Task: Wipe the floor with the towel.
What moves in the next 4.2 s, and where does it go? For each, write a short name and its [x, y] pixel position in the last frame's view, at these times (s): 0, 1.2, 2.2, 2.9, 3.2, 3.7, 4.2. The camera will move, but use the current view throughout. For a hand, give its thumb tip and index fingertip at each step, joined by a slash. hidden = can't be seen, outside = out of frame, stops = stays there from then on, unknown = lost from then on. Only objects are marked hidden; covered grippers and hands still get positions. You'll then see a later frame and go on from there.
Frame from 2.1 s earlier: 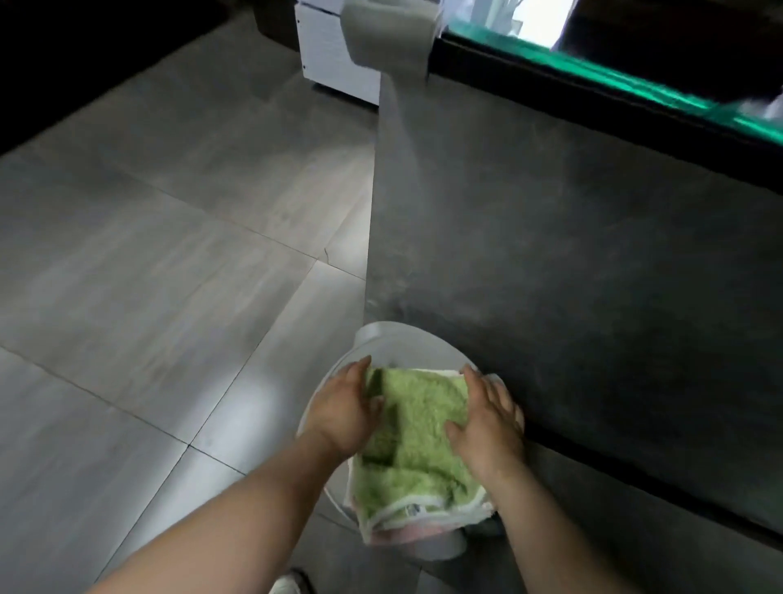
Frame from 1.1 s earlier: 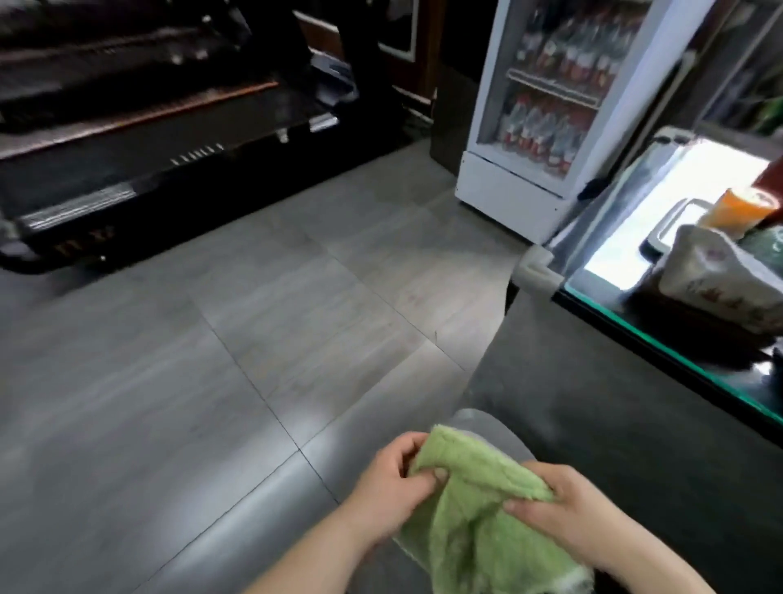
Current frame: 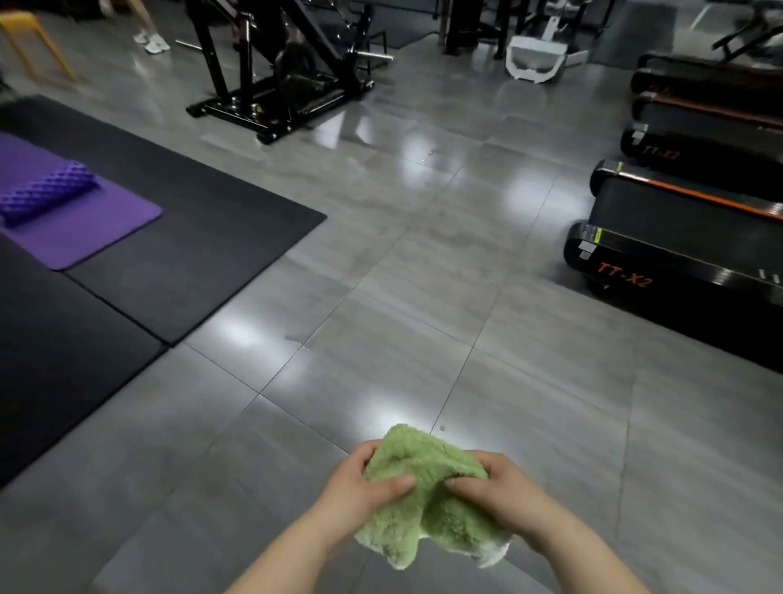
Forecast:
green towel with white trim: [428, 492] [291, 298] [302, 341] [310, 330] [298, 331] [303, 344] [305, 360]
left hand: [418, 493]/[406, 455] [280, 305]/[282, 303] [270, 351]/[266, 345] [256, 349]/[245, 353] [259, 349]/[246, 355] [258, 349]/[246, 352] [263, 362]/[252, 352]
right hand: [436, 485]/[435, 478] [293, 276]/[297, 291] [294, 358]/[295, 356] [294, 327]/[301, 318] [289, 337]/[289, 331] [297, 353]/[292, 344] [304, 369]/[298, 360]

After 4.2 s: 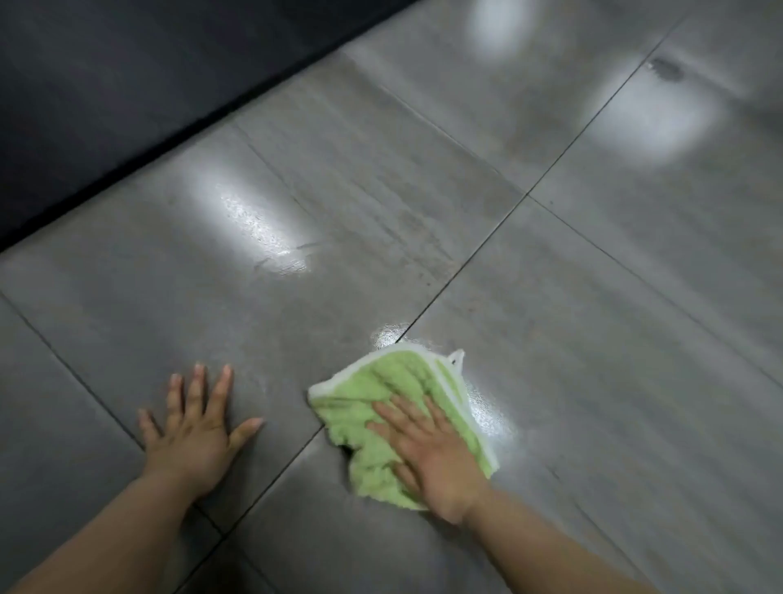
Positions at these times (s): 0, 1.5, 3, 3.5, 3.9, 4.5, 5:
green towel with white trim: [401, 421] [522, 263] outside outside outside outside outside
left hand: [260, 405]/[223, 357] [324, 421]/[292, 416] outside/[437, 519] outside/[437, 522] outside/[420, 532] outside/[441, 542] outside/[484, 514]
right hand: [399, 464]/[375, 416] [478, 262]/[498, 237] outside outside outside outside outside

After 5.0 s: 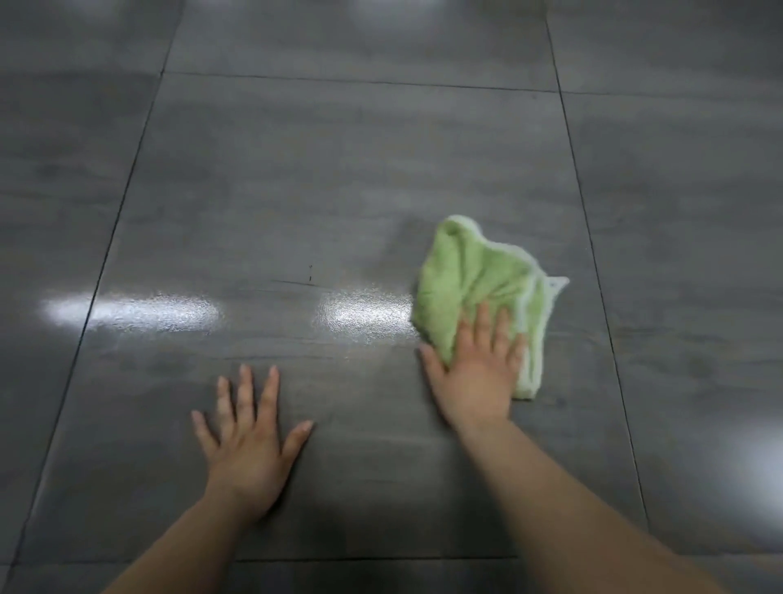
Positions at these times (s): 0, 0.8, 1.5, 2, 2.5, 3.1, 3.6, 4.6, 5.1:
green towel with white trim: [485, 304] [401, 364] [607, 51] [395, 187] [305, 106] [235, 96] [363, 82] [523, 129] [519, 138]
left hand: [315, 404]/[264, 357] [274, 423]/[259, 359] [265, 197]/[253, 167] [304, 153]/[254, 152] [294, 176]/[269, 209] [284, 171]/[248, 157] [293, 136]/[243, 151] [430, 141]/[390, 157] [459, 147]/[413, 113]
right hand: [423, 340]/[464, 314] [408, 419]/[399, 369] [566, 107]/[571, 109] [364, 201]/[358, 188] [266, 115]/[260, 83] [216, 119]/[192, 90] [336, 100]/[330, 64] [513, 150]/[504, 140] [514, 161]/[502, 146]

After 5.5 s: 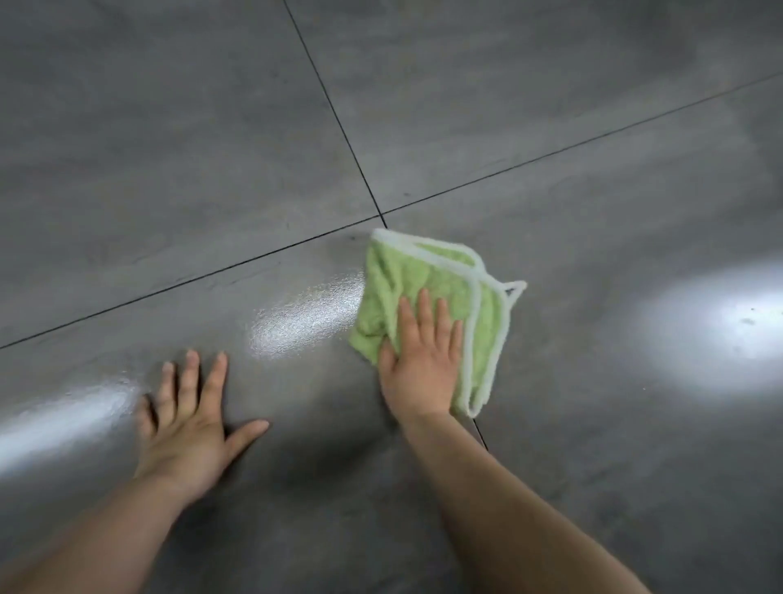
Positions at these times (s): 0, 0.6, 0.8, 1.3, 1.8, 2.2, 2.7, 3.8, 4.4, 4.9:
green towel with white trim: [433, 318] [463, 384] [398, 353] [346, 216] [424, 186] [356, 302] [403, 351] [516, 274] [451, 300] [290, 275]
left hand: [269, 403]/[214, 340] [262, 399]/[222, 337] [223, 385]/[184, 334] [100, 341]/[72, 321] [79, 323]/[76, 319] [104, 339]/[65, 309] [321, 376]/[285, 331] [146, 383]/[70, 338] [53, 448]/outside outside
right hand: [388, 341]/[409, 296] [404, 406]/[427, 363] [376, 398]/[372, 352] [290, 234]/[320, 189] [378, 205]/[424, 177] [333, 354]/[347, 308] [365, 415]/[384, 355] [450, 279]/[496, 254] [381, 319]/[429, 291] [231, 315]/[282, 252]

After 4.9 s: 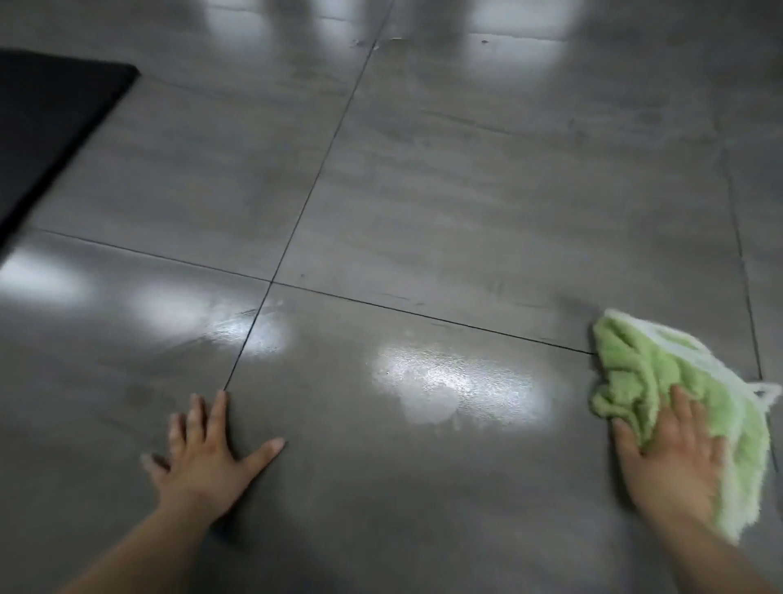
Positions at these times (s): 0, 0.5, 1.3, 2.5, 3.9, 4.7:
green towel with white trim: [683, 409] [438, 359] [394, 477] outside [764, 572] [735, 451]
left hand: [285, 427]/[222, 378] [284, 426]/[216, 383] [281, 443]/[252, 405] [417, 498]/[345, 407] [377, 478]/[356, 415] [483, 345]/[465, 371]
right hand: [611, 409]/[654, 376] [410, 398]/[424, 363] [381, 535]/[374, 472] [780, 453]/outside [680, 556]/[729, 531] [761, 469]/[724, 419]

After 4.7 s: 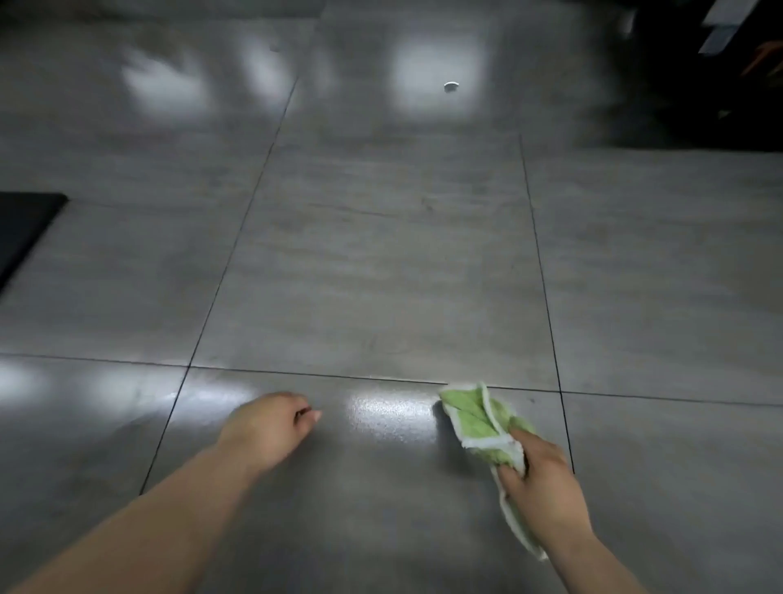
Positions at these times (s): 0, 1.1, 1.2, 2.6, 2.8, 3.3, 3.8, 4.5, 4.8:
green towel with white trim: [492, 443] [393, 124] [390, 128] [269, 140] [335, 126] [292, 143] [197, 164] [266, 144] [248, 181]
left hand: [318, 400]/[308, 421] [223, 198]/[209, 191] [224, 200]/[208, 194] [212, 188]/[208, 198] [207, 185]/[199, 181] [157, 221]/[151, 235] [139, 234]/[132, 245] [140, 228]/[126, 242] [148, 232]/[126, 237]
right hand: [496, 453]/[493, 422] [384, 123]/[395, 127] [380, 128]/[392, 131] [277, 152]/[271, 148] [321, 143]/[338, 141] [290, 161]/[290, 150] [206, 171]/[198, 167] [269, 160]/[272, 154] [241, 202]/[246, 193]

